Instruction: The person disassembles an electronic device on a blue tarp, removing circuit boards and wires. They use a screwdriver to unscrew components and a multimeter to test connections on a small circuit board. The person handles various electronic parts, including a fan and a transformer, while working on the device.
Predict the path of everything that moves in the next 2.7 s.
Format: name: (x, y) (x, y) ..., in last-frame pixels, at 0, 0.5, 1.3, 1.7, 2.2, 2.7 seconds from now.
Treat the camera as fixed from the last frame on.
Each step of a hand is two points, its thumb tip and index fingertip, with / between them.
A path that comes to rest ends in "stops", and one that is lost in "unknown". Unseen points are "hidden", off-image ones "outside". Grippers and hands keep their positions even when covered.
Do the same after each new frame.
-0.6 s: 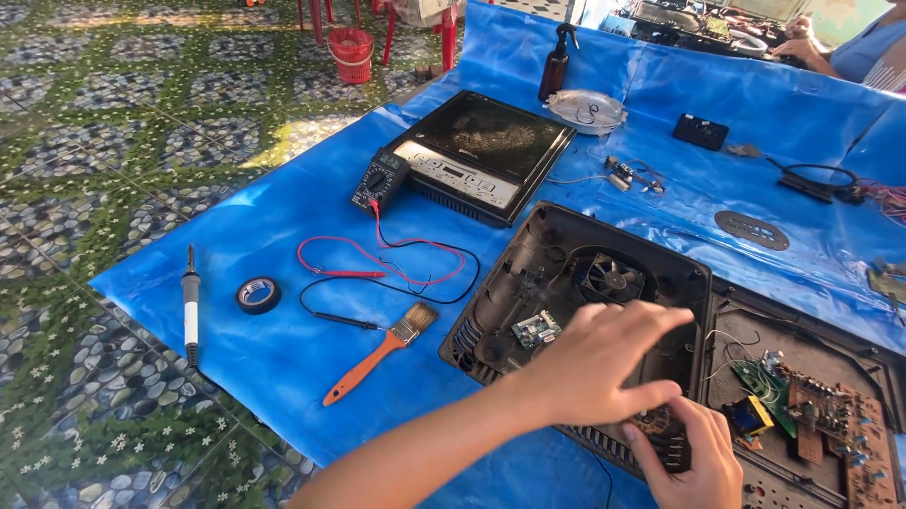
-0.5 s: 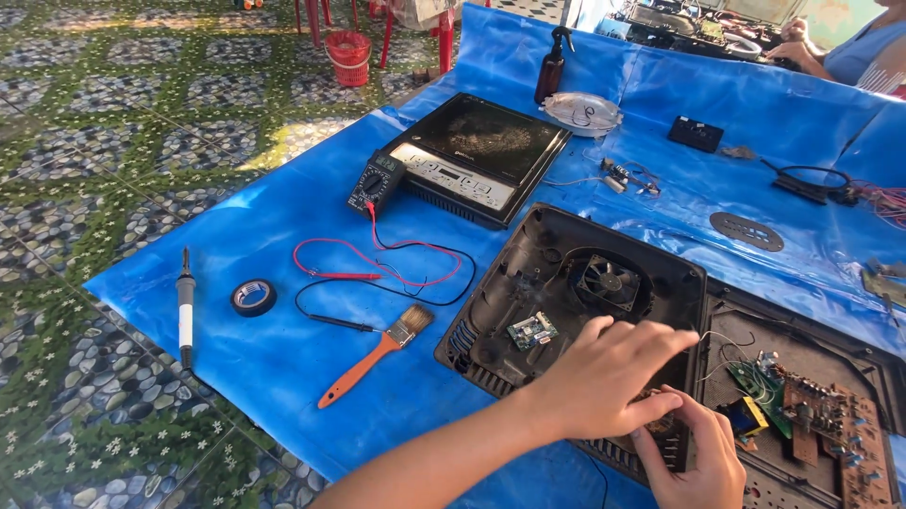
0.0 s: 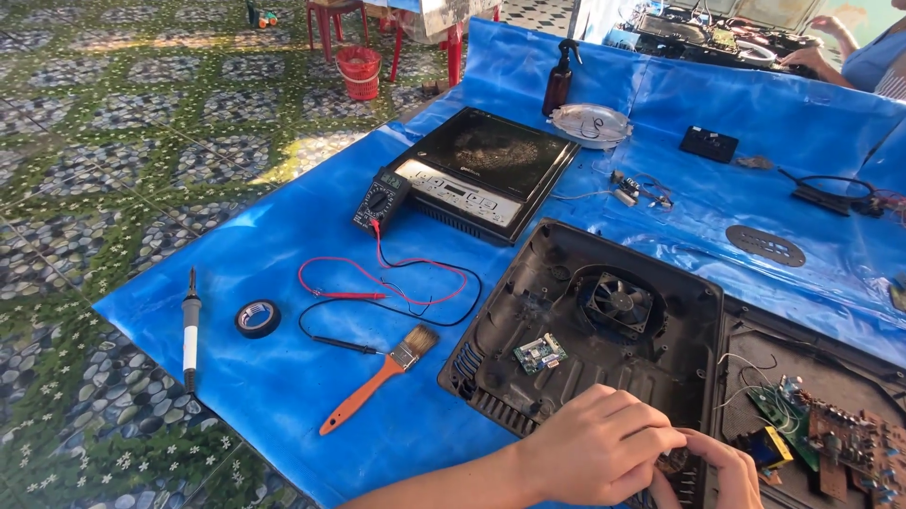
small brown circuit board: (677, 455) (675, 445) (674, 443) (668, 447) (659, 450) (660, 455)
left hand: (655, 454)/(681, 438) (653, 438)/(672, 418) (648, 437)/(654, 422) (642, 437)/(654, 426) (509, 218)/(509, 212) (391, 222)/(364, 194)
right hand: (650, 460)/(683, 437) (653, 454)/(691, 427) (652, 455)/(694, 412) (646, 458)/(675, 420) (638, 460)/(663, 424) (638, 462)/(662, 427)

